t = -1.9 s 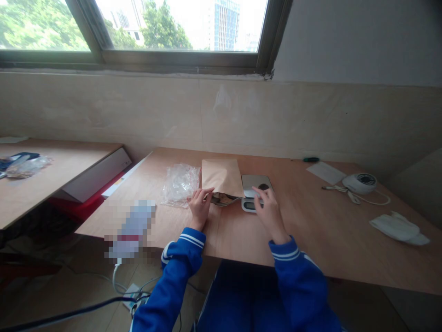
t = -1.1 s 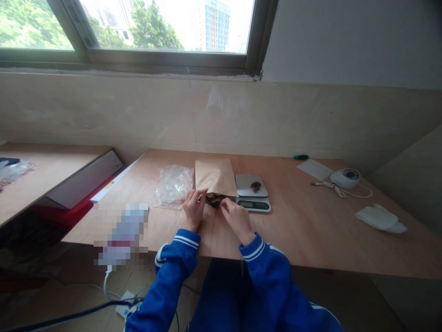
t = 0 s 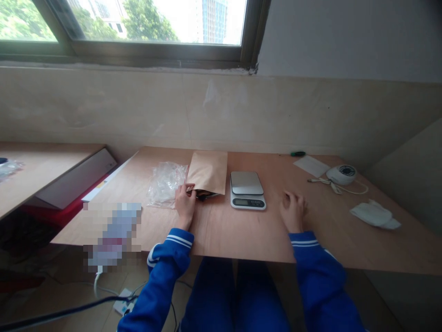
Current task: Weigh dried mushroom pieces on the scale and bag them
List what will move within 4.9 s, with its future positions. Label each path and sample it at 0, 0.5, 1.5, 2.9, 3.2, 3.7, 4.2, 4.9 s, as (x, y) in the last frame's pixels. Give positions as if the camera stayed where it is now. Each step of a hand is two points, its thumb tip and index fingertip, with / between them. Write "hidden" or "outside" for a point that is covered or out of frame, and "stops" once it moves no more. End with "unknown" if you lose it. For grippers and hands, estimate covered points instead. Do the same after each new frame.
dark round mushroom piece: (271, 189) (292, 195) (292, 195) (290, 196) (290, 194) (290, 194) (289, 193) (271, 190)
brown angular mushroom piece: hidden hidden hidden hidden hidden (216, 195) (247, 178) (246, 180)
left hand: (193, 191)/(194, 186) (192, 192)/(193, 186) (204, 199)/(208, 194) (205, 198)/(206, 193) (205, 199)/(206, 193) (219, 199)/(217, 192) (248, 181)/(250, 177) (202, 196)/(210, 194)
right hand: (283, 198)/(283, 193) (254, 203)/(253, 205) (259, 209)/(253, 204) (289, 192)/(290, 192) (289, 192)/(290, 193) (287, 190)/(289, 192) (287, 190)/(287, 191) (267, 187)/(268, 184)

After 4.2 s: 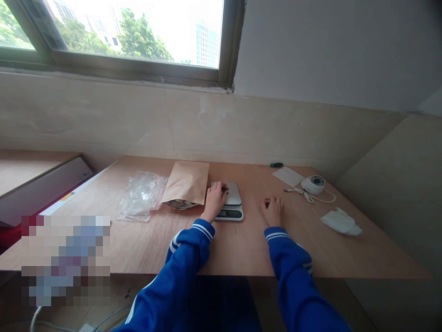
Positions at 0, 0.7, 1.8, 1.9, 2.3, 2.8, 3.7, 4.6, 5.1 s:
dark round mushroom piece: (267, 204) (249, 201) (235, 197) stops
left hand: (226, 192)/(228, 188) (179, 208)/(187, 206) (182, 208)/(182, 201) (182, 208)/(180, 201) (181, 209)/(176, 199) (181, 208)/(174, 201) (224, 202)/(219, 196) (179, 204)/(183, 208) (184, 206)/(182, 201)
right hand: (265, 200)/(265, 202) (244, 198)/(245, 195) (258, 192)/(254, 193) (259, 193)/(254, 193) (257, 193)/(253, 193) stops

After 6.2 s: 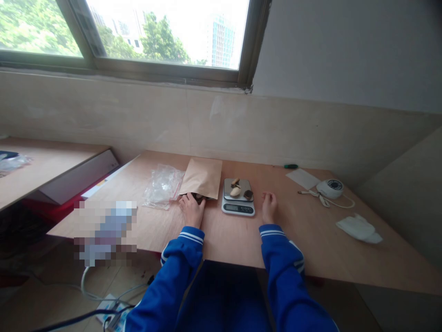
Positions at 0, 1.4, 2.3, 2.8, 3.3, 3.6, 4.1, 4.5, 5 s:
dark round mushroom piece: (248, 194) (248, 194) (248, 194) (248, 194) (249, 197) (272, 192) (279, 194) stops
pale wedge-shaped mushroom piece: hidden (261, 204) (269, 200) (270, 200) (272, 203) (272, 203) (267, 199) (243, 191) (240, 188)
thin dark-edged mushroom slice: (199, 199) (236, 190) (242, 193) stops
left hand: (203, 198)/(192, 197) (237, 194)/(234, 183) (191, 204)/(194, 199) (202, 201)/(200, 197) (205, 200)/(202, 195) (204, 200)/(202, 195) (201, 198)/(200, 195) stops
right hand: (268, 193)/(264, 194) (262, 206)/(264, 204) (272, 205)/(271, 199) (273, 207)/(272, 200) (249, 199)/(247, 195) (273, 195)/(271, 194) (267, 200)/(265, 195) (249, 190)/(244, 186) (266, 198)/(263, 192)

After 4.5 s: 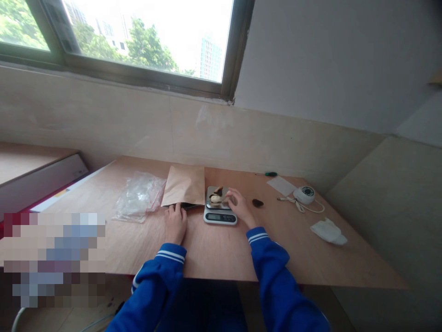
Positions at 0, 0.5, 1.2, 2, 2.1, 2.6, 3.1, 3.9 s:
brown angular mushroom piece: (218, 191) (218, 191) (218, 191) (218, 191) (218, 191) (218, 191) (218, 191) (225, 177)
left hand: (181, 209)/(181, 204) (181, 209)/(182, 207) (209, 210)/(215, 198) (176, 213)/(180, 208) (177, 215)/(177, 207) (191, 209)/(189, 206) (189, 209)/(189, 208) (194, 214)/(197, 208)
right hand: (231, 199)/(227, 194) (248, 206)/(245, 200) (250, 206)/(247, 202) (251, 206)/(249, 202) (251, 206)/(249, 202) (252, 207)/(249, 203) (248, 204)/(245, 200) (223, 177)/(224, 174)

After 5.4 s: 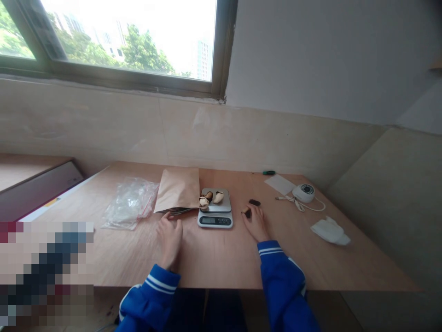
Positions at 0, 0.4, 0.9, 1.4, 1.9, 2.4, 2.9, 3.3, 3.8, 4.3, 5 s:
brown oval mushroom piece: (209, 196) (209, 196) (209, 196) (209, 196) (209, 196) (209, 194) (232, 186) (250, 209) stops
tan and brown mushroom slices: hidden hidden hidden hidden hidden hidden hidden hidden (171, 213) (171, 220) (224, 204)
left hand: (177, 218)/(172, 211) (180, 212)/(173, 210) (177, 208)/(163, 208) (176, 211)/(173, 212) (179, 209)/(178, 212) (172, 223)/(173, 225) (175, 214)/(168, 211) (172, 214)/(170, 213) (176, 210)/(174, 212) (171, 227)/(169, 230) (223, 210)/(222, 214)
right hand: (245, 214)/(245, 206) (244, 213)/(245, 206) (245, 213)/(246, 206) (245, 213)/(246, 206) (241, 212)/(243, 202) (210, 199)/(205, 192) (233, 190)/(233, 183) (250, 214)/(251, 206) (249, 213)/(253, 204) stops

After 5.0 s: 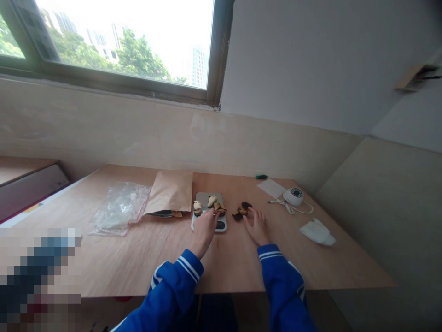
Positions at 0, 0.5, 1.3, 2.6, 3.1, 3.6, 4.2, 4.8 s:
pale oval mushroom piece: (198, 206) (199, 205) (208, 204) stops
thin dark-edged mushroom slice: (198, 212) (200, 210) (207, 209) stops
small clear plastic bag: hidden hidden (125, 207) (149, 226) (173, 211) (185, 217) (188, 228) (192, 226)
left hand: (218, 214)/(216, 218) (201, 210)/(200, 199) (150, 213)/(154, 205) (167, 234)/(167, 232) (178, 234)/(178, 222) (179, 238)/(184, 230) (174, 237)/(183, 231) (173, 237)/(178, 232)
right hand: (245, 216)/(248, 208) (246, 216)/(249, 208) (248, 216)/(251, 209) (166, 223)/(161, 214) (176, 231)/(179, 229) (184, 233)/(188, 232) (192, 227)/(194, 230) (197, 234)/(205, 233)

